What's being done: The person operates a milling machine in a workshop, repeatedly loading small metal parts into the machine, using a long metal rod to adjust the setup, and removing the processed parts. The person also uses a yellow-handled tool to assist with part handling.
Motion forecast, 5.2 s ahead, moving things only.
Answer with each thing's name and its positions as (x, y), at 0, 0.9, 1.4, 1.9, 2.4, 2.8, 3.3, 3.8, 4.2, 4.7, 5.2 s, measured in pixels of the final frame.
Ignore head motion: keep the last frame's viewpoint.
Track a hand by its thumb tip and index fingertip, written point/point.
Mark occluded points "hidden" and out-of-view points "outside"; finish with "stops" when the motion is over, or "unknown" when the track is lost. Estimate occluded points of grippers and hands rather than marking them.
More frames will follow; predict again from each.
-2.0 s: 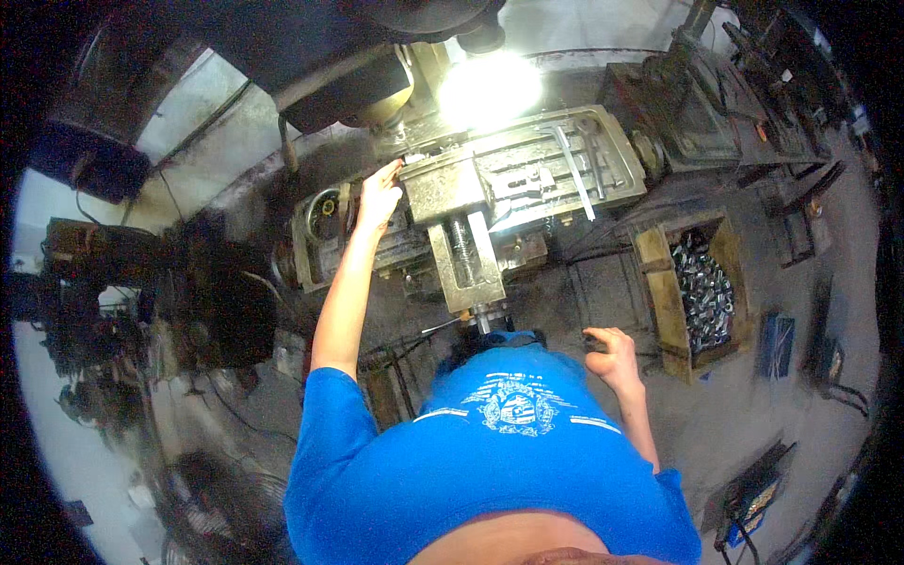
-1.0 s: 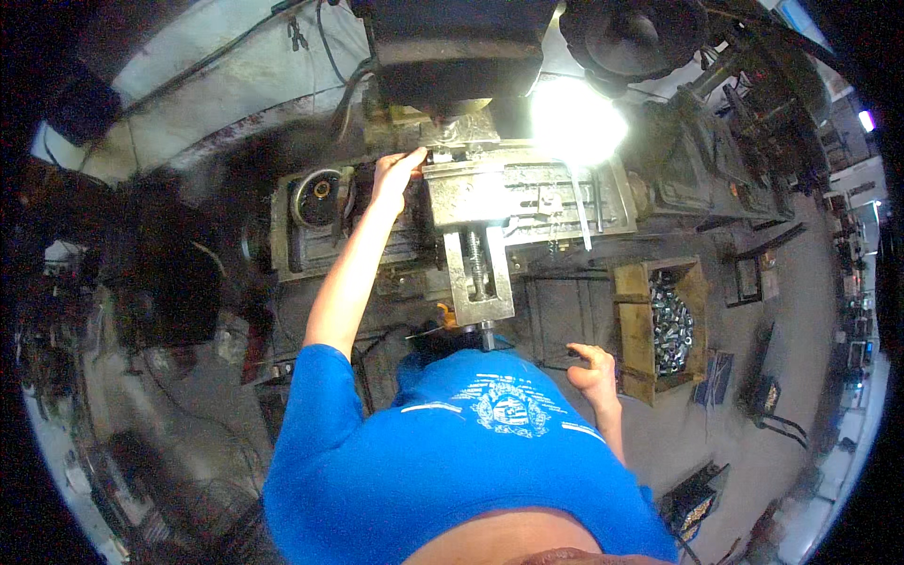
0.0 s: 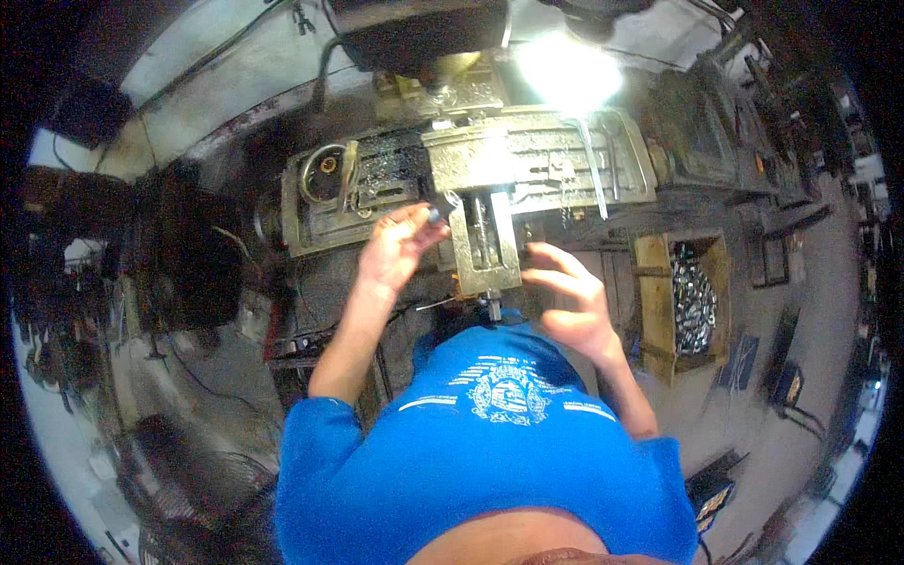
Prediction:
small cylindrical metal part: (434, 216) (614, 283) (622, 315) (506, 391) (444, 362) (607, 312) (613, 331) stops
yellow air blow gun: (460, 295) (460, 295) (465, 289) (451, 385) (380, 312) (376, 210) (381, 170) (384, 169) (372, 256) (452, 279) (456, 291)
left hand: (417, 214)/(429, 208) (441, 334)/(441, 326) (462, 279)/(467, 285) (435, 366)/(444, 348) (412, 302)/(399, 268) (384, 229)/(391, 213) (380, 196)/(390, 190) (384, 195)/(398, 189) (390, 256)/(385, 235) (440, 277)/(440, 276) (436, 285)/(444, 288)
right hand: (549, 315)/(531, 274) (624, 324)/(599, 295) (628, 346)/(611, 322) (552, 402)/(519, 401) (476, 396)/(452, 377) (625, 337)/(599, 322) (635, 358)/(606, 340) (632, 355)/(602, 342) stops

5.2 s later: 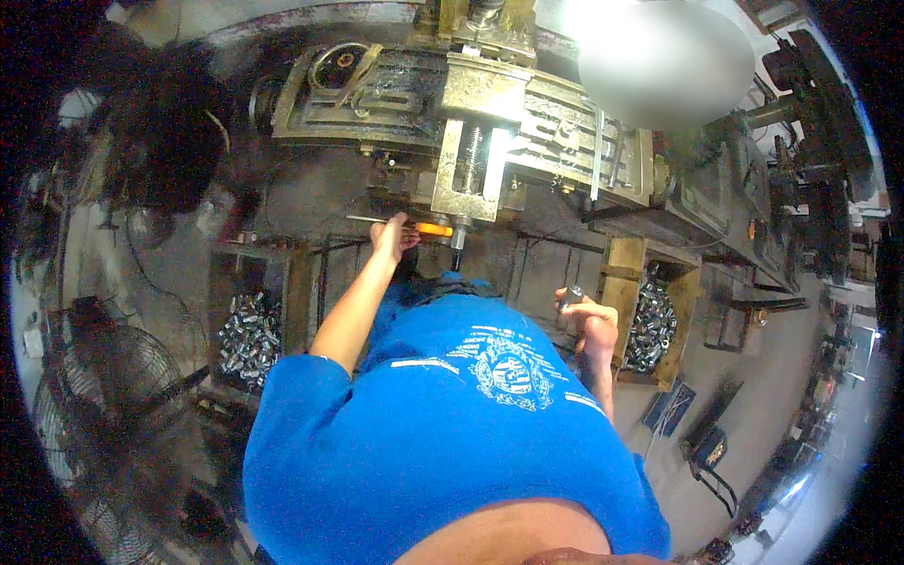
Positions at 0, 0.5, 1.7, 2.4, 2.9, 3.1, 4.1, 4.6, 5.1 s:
small cylindrical metal part: (571, 298) (520, 239) (452, 50) (459, 53) (460, 55) (458, 53) (465, 54) stops
wooden-handled brush: (360, 73) (360, 73) (360, 73) (360, 73) hidden hidden (409, 50) (432, 48) (353, 68)
left hand: (403, 215)/(409, 222) (448, 238)/(464, 236) (450, 54)/(450, 55) (449, 59)/(453, 60) (449, 58)/(449, 61) (440, 57)/(440, 60) (384, 76)/(391, 71) (405, 68)/(411, 64) (339, 89)/(336, 80)
right hand: (594, 325)/(562, 312) (528, 291)/(506, 260) (558, 290)/(553, 262) (546, 303)/(536, 271) (541, 319)/(538, 290) (545, 316)/(541, 289) (554, 312)/(547, 285) stops

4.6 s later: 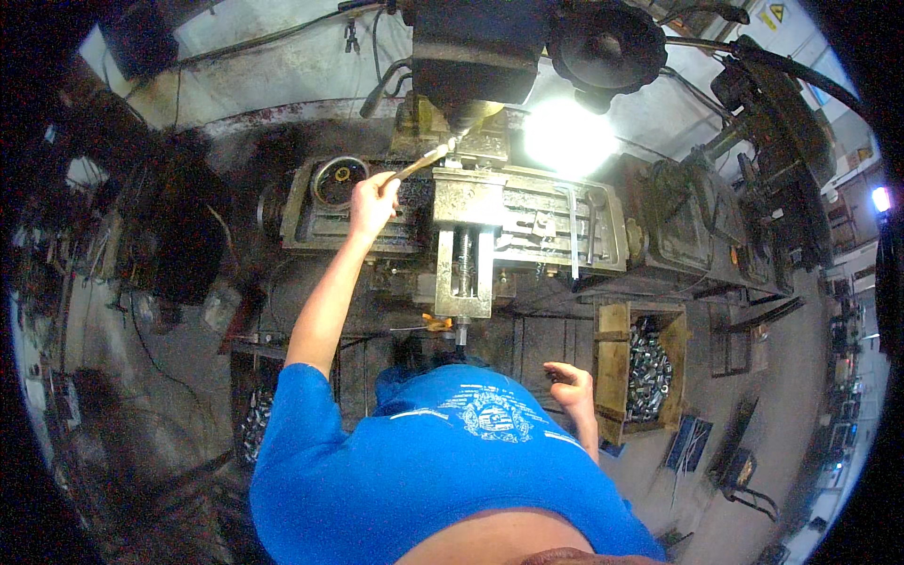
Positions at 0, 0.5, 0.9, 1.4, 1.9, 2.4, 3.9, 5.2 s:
wooden-handled brush: (421, 162) (353, 182) (358, 189) stops
long metal feed lever: (805, 73) (805, 73) (805, 73) (793, 155) (767, 228) (673, 243) (643, 225) (625, 204)
left hand: (399, 182)/(404, 178) (342, 202)/(338, 192) (336, 220)/(336, 194) (408, 188)/(422, 164) (415, 182)/(431, 164) (418, 181)/(433, 165) (370, 367)/(376, 359) (369, 405)/(372, 399)
right hand: (555, 388)/(547, 366) (556, 385)/(548, 364) (620, 356)/(617, 326) unknown

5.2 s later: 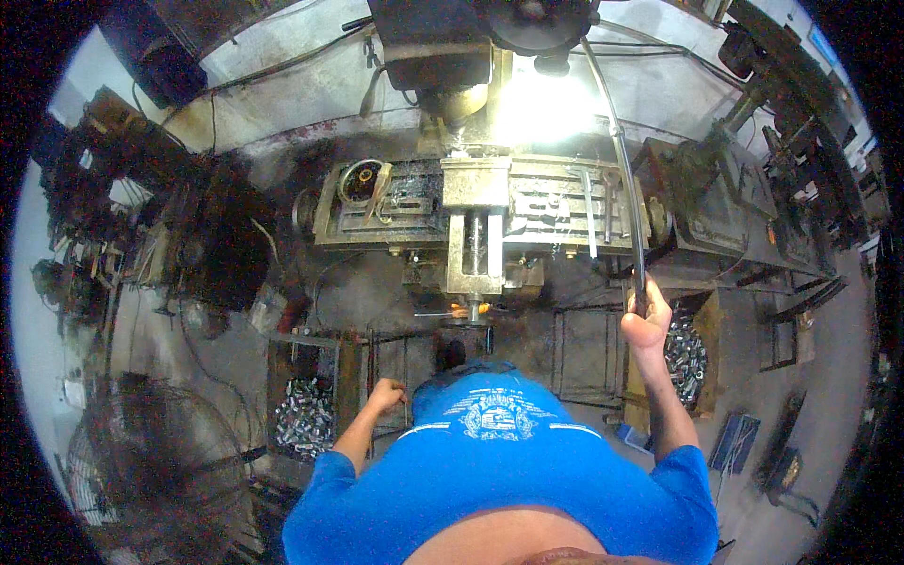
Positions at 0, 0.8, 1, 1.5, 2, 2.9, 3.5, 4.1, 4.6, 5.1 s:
small cylindrical metal part: (455, 155) (455, 155) (455, 155) (461, 157) (456, 158) (483, 258) (522, 302) (517, 333) (515, 329) (560, 324)
long metal feed lever: (626, 172) (609, 169) (662, 188) outside stops
left hand: (400, 394)/(404, 389) (407, 210)/(413, 214) (429, 163)/(432, 170) (454, 154)/(455, 162) (452, 155)/(447, 160) (465, 252)/(472, 251) (511, 311)/(509, 310) (502, 308)/(500, 309) (508, 326)/(512, 317) (483, 326)/(489, 316)
right hand: (625, 311)/(636, 270) (604, 275)/(609, 257) (695, 339)/(712, 309) (712, 401)/(704, 372) (677, 405)/(676, 372) (506, 330)/(498, 288) (520, 357)/(511, 322) (529, 375)/(512, 354) (535, 372)/(513, 351) (573, 366)/(560, 341)

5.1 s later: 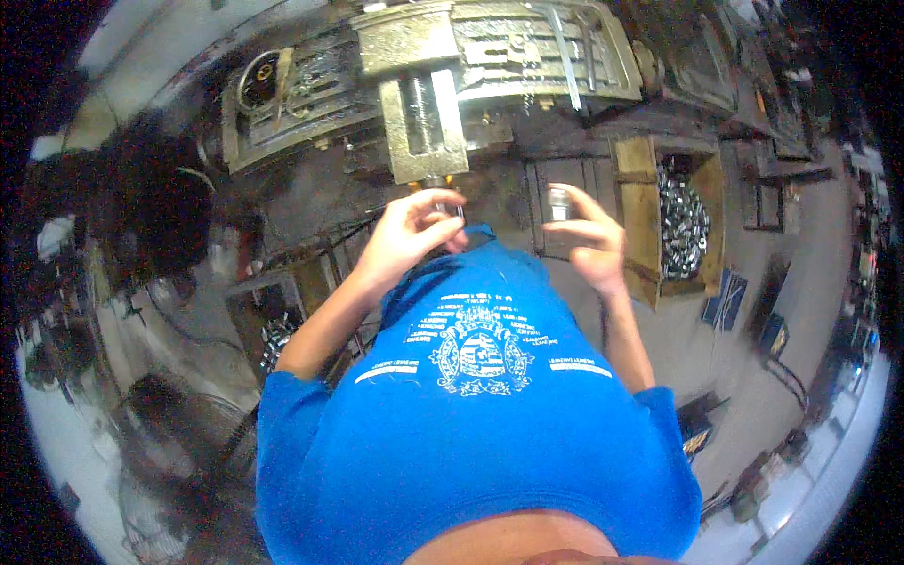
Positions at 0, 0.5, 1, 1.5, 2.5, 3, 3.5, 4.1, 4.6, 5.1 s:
yellow air blow gun: (428, 184) (428, 184) (429, 184) (416, 192) (255, 213) (294, 99) (300, 80) (314, 198) (384, 192) (411, 191)
left hand: (456, 220)/(461, 203) (366, 225)/(363, 208) (426, 180)/(429, 187) (412, 193)/(416, 190) (308, 188)/(295, 141) (316, 115)/(330, 95) (310, 102)/(335, 85) (341, 183)/(333, 172) (378, 176)/(385, 175) (397, 182)/(405, 185)
right hand: (579, 254)/(558, 223) (682, 242)/(697, 226) (612, 240)/(611, 218) (591, 236)/(586, 215) (345, 288)/(313, 287) (550, 244)/(523, 223) (562, 252)/(538, 230) (567, 253)/(539, 229) (564, 272)/(543, 249) (570, 271)/(551, 248)

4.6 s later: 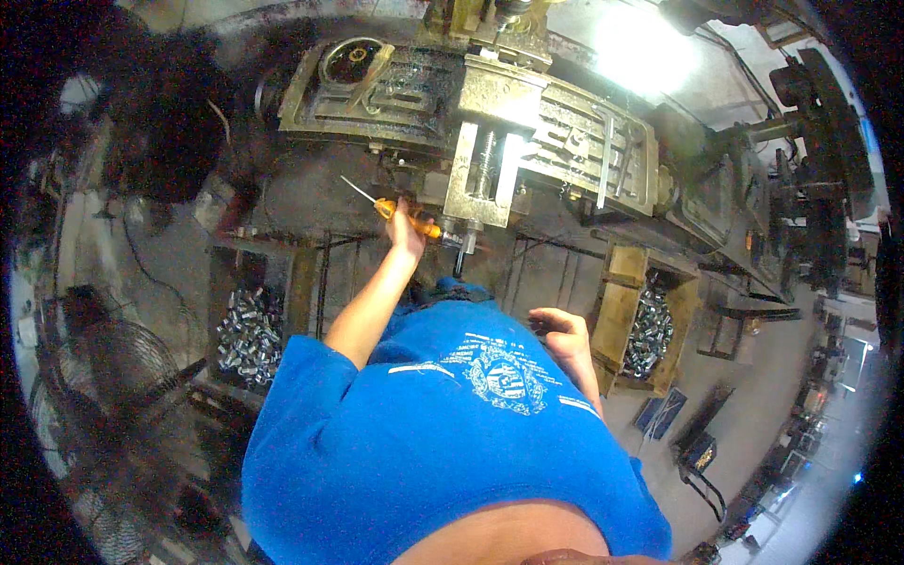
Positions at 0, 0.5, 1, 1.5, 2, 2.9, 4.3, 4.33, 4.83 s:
small cylindrical metal part: hidden hidden hidden hidden hidden (419, 83) (473, 58) stops
yellow air blow gun: (404, 216) (426, 225) (435, 228) stops
left hand: (401, 200)/(406, 202) (415, 213)/(419, 218) (404, 226)/(409, 228) (259, 292)/(254, 280) (268, 298)/(265, 295) (407, 81)/(413, 81) (460, 52)/(464, 54) stops
right hand: (546, 338)/(532, 314) (549, 339)/(537, 315) (559, 309)/(539, 289) (558, 281)/(538, 265) (563, 305)/(553, 286) (556, 309)/(553, 284) (560, 345)/(560, 323) stops

